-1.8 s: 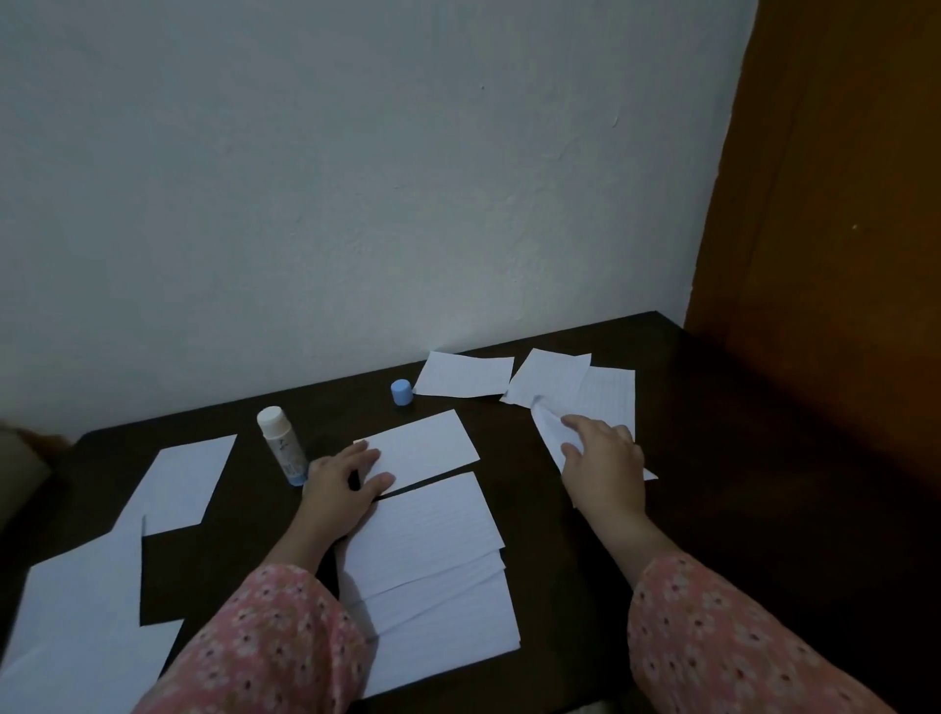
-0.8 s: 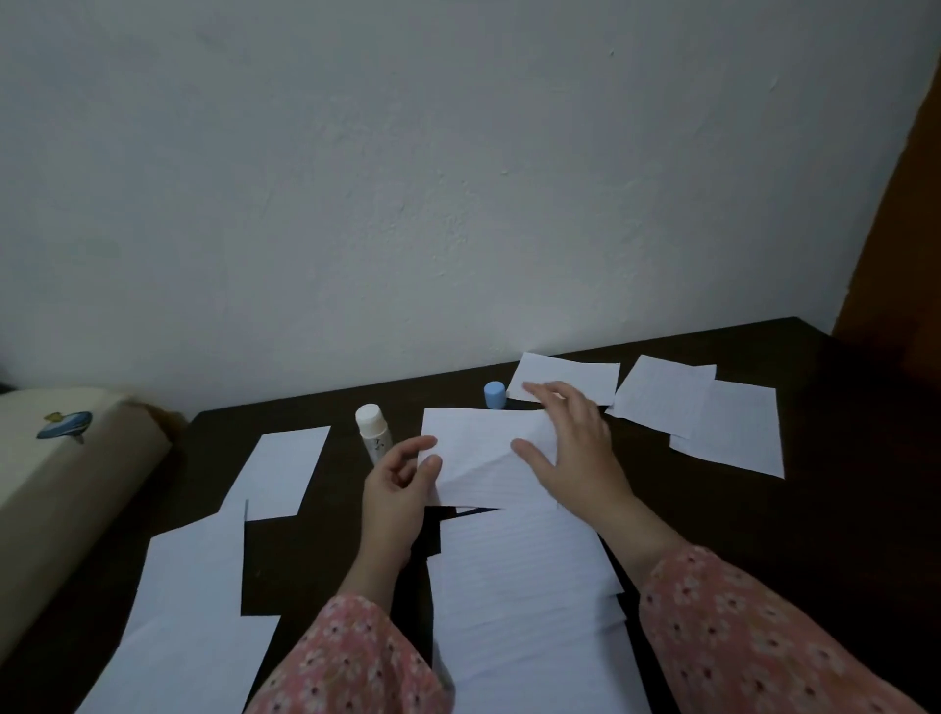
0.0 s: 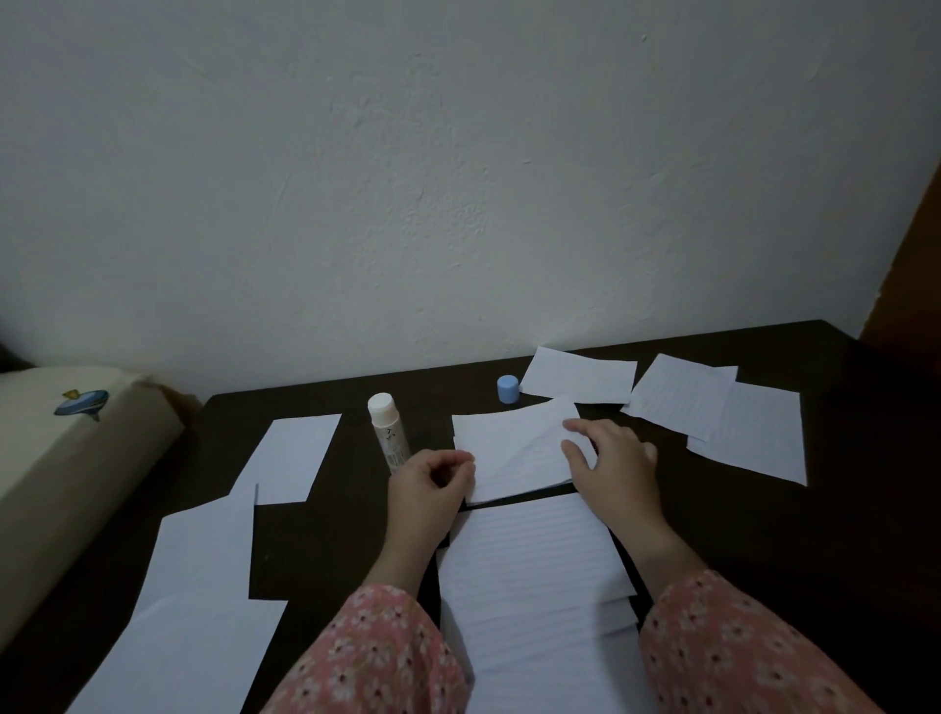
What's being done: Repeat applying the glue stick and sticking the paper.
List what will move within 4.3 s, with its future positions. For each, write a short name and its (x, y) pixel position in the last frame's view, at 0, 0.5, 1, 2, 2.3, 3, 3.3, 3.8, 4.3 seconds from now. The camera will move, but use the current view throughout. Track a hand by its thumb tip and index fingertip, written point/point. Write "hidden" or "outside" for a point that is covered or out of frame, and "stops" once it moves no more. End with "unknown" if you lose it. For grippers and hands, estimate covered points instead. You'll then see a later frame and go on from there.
lined paper piece: (519, 450) (519, 453) (520, 460) (521, 460) (521, 460) (519, 458) (519, 461) (519, 462) (511, 469)
left hand: (470, 463)/(471, 454) (472, 463)/(471, 452) (466, 457)/(466, 446) (507, 463)/(475, 425) (502, 467)/(474, 425) (483, 487)/(489, 442) (482, 476)/(485, 444) (466, 474)/(468, 442) (413, 454)/(378, 433)
right hand: (569, 433)/(566, 414) (553, 443)/(570, 413) (552, 452)/(568, 429) (538, 457)/(558, 410) (536, 461)/(564, 413) (561, 469)/(555, 431) (584, 467)/(553, 428) (560, 471)/(553, 431) (539, 462)/(574, 419)

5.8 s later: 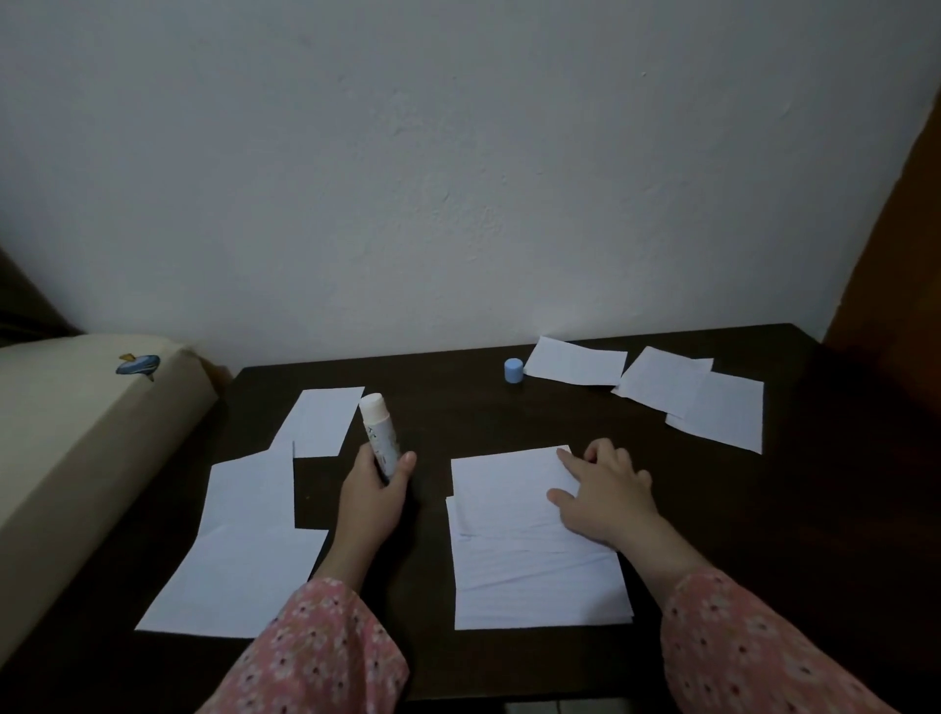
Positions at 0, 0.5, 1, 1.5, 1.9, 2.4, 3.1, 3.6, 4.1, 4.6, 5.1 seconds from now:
white glue stick with blue base: (382, 437) (362, 425) (346, 410) (429, 421) (421, 407) (422, 400) (446, 408) (477, 403) (497, 407) (491, 398) (418, 389)
plain white paper piece: (319, 423) (319, 423) (313, 417) (445, 424) (449, 423) (455, 427) (465, 415) stops
left hand: (412, 452)/(386, 439) (387, 441)/(367, 431) (342, 431)/(334, 430) (435, 449)/(430, 427) (434, 429)/(420, 414) (437, 415)/(422, 398) (457, 408)/(436, 391) (483, 396)/(476, 378) (509, 414)/(509, 404) (501, 408)/(501, 394) (434, 398)/(431, 384)
right hand: (549, 483)/(560, 441) (464, 458)/(468, 422) (436, 454)/(454, 412) (447, 453)/(472, 415) (482, 438)/(479, 410) (503, 433)/(487, 419) (505, 435)/(497, 404) (504, 444)/(497, 406) (505, 435)/(500, 404) stops

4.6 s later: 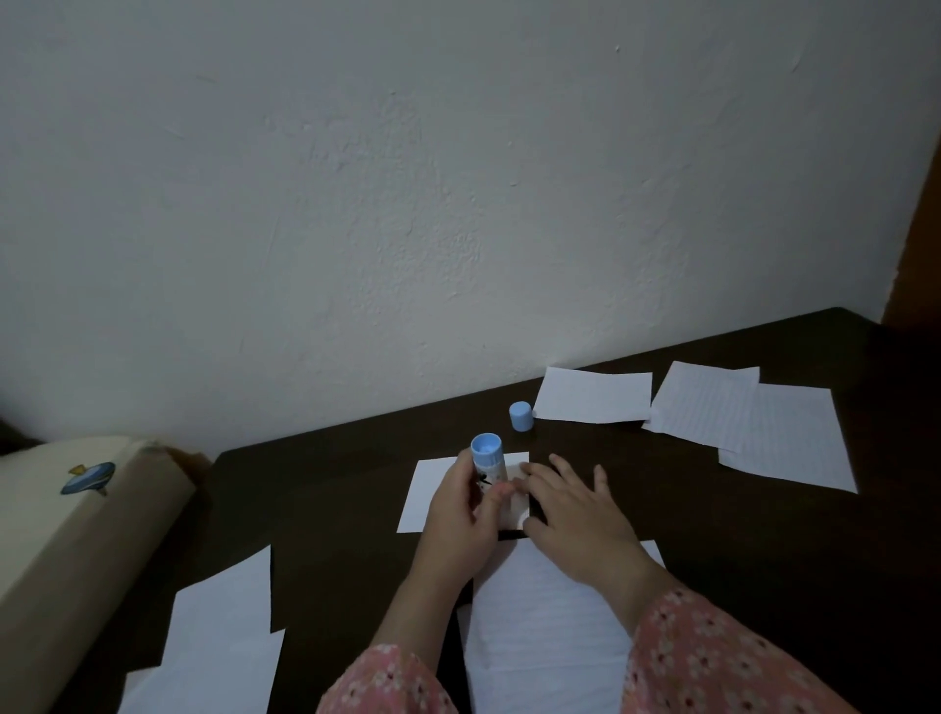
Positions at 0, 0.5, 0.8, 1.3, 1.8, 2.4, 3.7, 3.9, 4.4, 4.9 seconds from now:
white glue stick with blue base: (494, 471) (404, 471) (387, 476) (377, 441) (498, 426) (454, 426) (438, 468) (442, 459) (481, 473) (483, 470)
plain white paper piece: (465, 493) (465, 493) (465, 493) (465, 493) (465, 493) (465, 493) (469, 486) (472, 481) (479, 475) (479, 475)
left hand: (509, 479)/(507, 463) (425, 477)/(420, 460) (410, 480)/(401, 466) (380, 428)/(353, 426) (512, 445)/(500, 422) (481, 459)/(465, 422) (454, 461)/(427, 453) (457, 452)/(432, 443) (499, 488)/(486, 459) (499, 489)/(493, 450)
right hand: (521, 507)/(508, 468) (523, 508)/(509, 466) (524, 506)/(510, 466) (523, 507)/(508, 473) (513, 506)/(509, 476) (517, 505)/(509, 470) (517, 500)/(511, 488) (509, 508)/(507, 521) (520, 498)/(503, 482) (518, 501)/(504, 487)

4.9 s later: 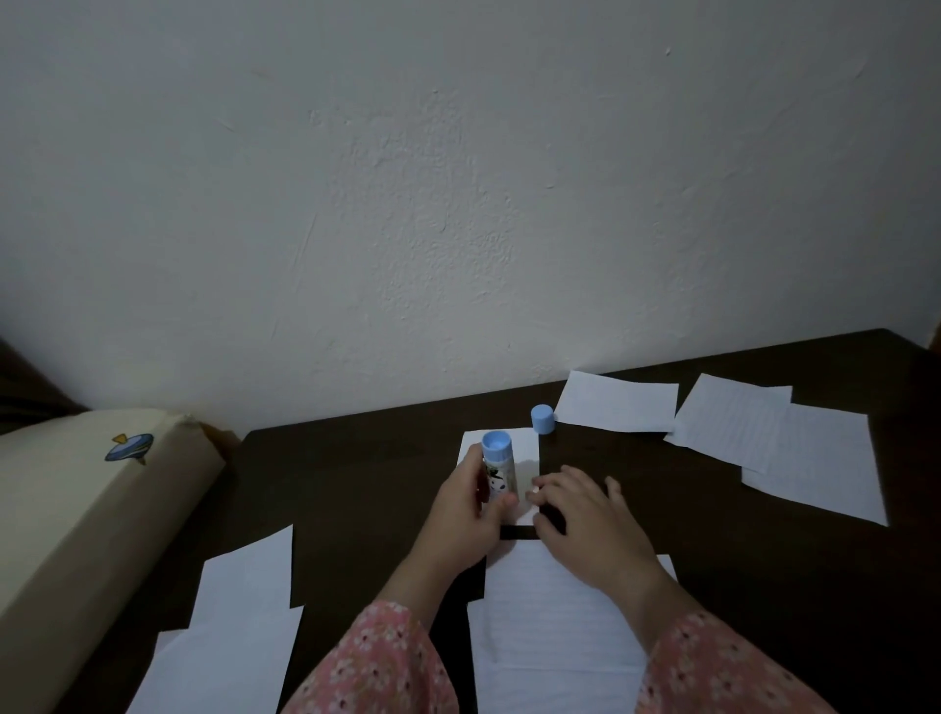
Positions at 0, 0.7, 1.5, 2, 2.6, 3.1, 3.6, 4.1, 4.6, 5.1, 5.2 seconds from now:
white glue stick with blue base: (501, 471) (383, 476) (444, 448) (480, 438) (498, 430) (438, 433) (377, 458) (397, 461) (393, 468) stops
plain white paper piece: (498, 476) (498, 476) (467, 501) (485, 520) (489, 517) (489, 517) (481, 515) (498, 499) (505, 494) (524, 496) (524, 503)
left hand: (516, 491)/(512, 452) (400, 476)/(381, 464) (463, 449)/(434, 427) (499, 443)/(476, 413) (512, 449)/(508, 420) (454, 436)/(424, 412) (377, 459)/(371, 455) (406, 468)/(382, 445) (411, 484)/(365, 448) (511, 511)/(486, 489) (508, 514)/(486, 490)
right hand: (534, 504)/(520, 488) (533, 504)/(520, 484) (523, 508)/(507, 490) (516, 516)/(518, 484) (516, 516)/(518, 482) (515, 517)/(519, 485) (516, 514)/(521, 482) (524, 507)/(537, 478) (524, 507)/(551, 477) (538, 524)/(567, 536) (532, 552)/(565, 552)

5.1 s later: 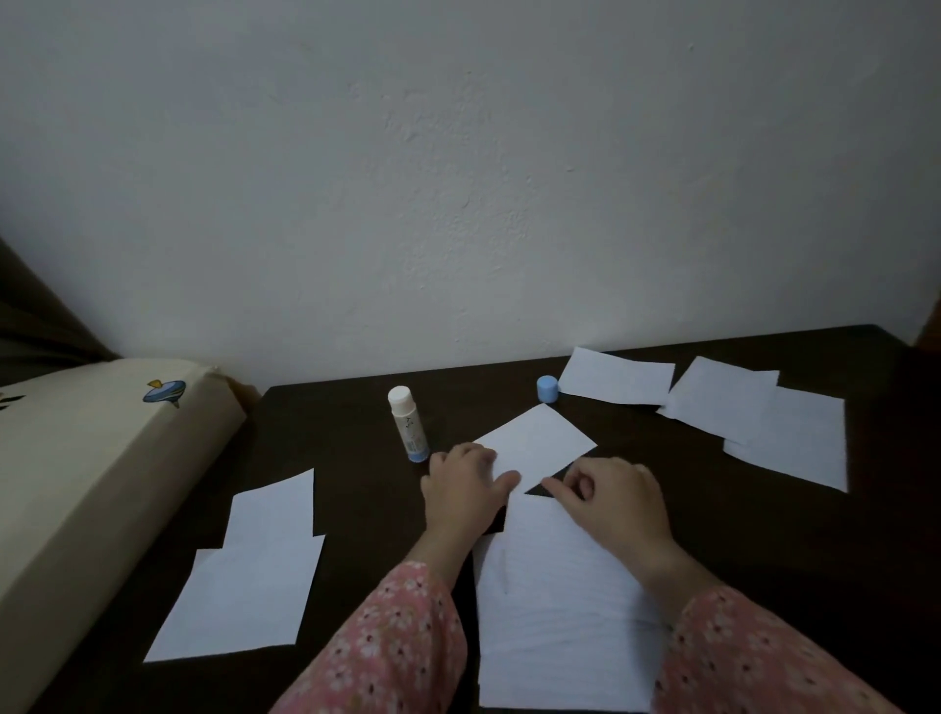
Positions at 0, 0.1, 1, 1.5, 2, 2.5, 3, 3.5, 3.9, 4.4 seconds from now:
plain white paper piece: (529, 449) (529, 455) (540, 450) (543, 447) (539, 475) (539, 475) (539, 475) (539, 475) hidden hidden
lined paper piece: (616, 378) (616, 378) (616, 378) (617, 396) (615, 390) (551, 430) (527, 427) (527, 447) (526, 455) (539, 455)
lined paper piece: (719, 397) (719, 397) (719, 397) (741, 408) (731, 410) stops
left hand: (515, 466)/(493, 446) (513, 468)/(493, 448) (512, 464)/(496, 442) (504, 465)/(496, 442) (500, 467)/(496, 443) (495, 416)/(487, 403) (484, 447)/(462, 430) (487, 454)/(482, 442) (488, 459)/(484, 448) (513, 438)/(509, 413)
right hand: (540, 476)/(565, 488) (533, 499)/(563, 501) (647, 411)/(646, 396) (629, 410)/(648, 385) (637, 402)/(644, 389) (587, 429)/(579, 410) (580, 430)/(590, 395) (578, 435)/(568, 419) (578, 441)/(569, 431) (550, 433)/(544, 419)

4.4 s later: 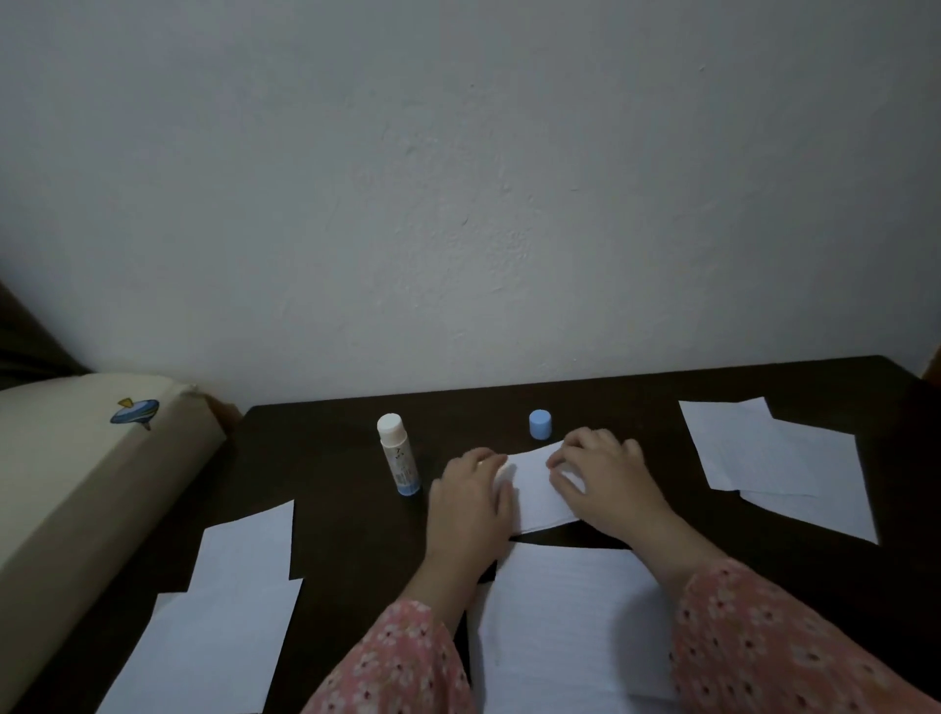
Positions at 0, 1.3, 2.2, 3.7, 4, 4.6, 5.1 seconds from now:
white glue stick with blue base: (400, 455) (400, 455) (400, 455) (394, 490) (395, 506) (397, 510) (221, 516)
lined paper piece: (537, 490) (532, 490) (528, 499) (515, 465) (536, 557) stops
left hand: (510, 472)/(505, 443) (515, 489)/(491, 444) (490, 505)/(483, 502) (418, 510)/(395, 492) (417, 526)/(396, 509) (420, 529)/(398, 508) (238, 539)/(213, 531)
right hand: (549, 466)/(542, 450) (538, 490)/(547, 447) (575, 491)/(554, 461) (544, 472)/(558, 437) (570, 562)/(592, 473) (542, 620)/(546, 545) (294, 610)/(302, 560)

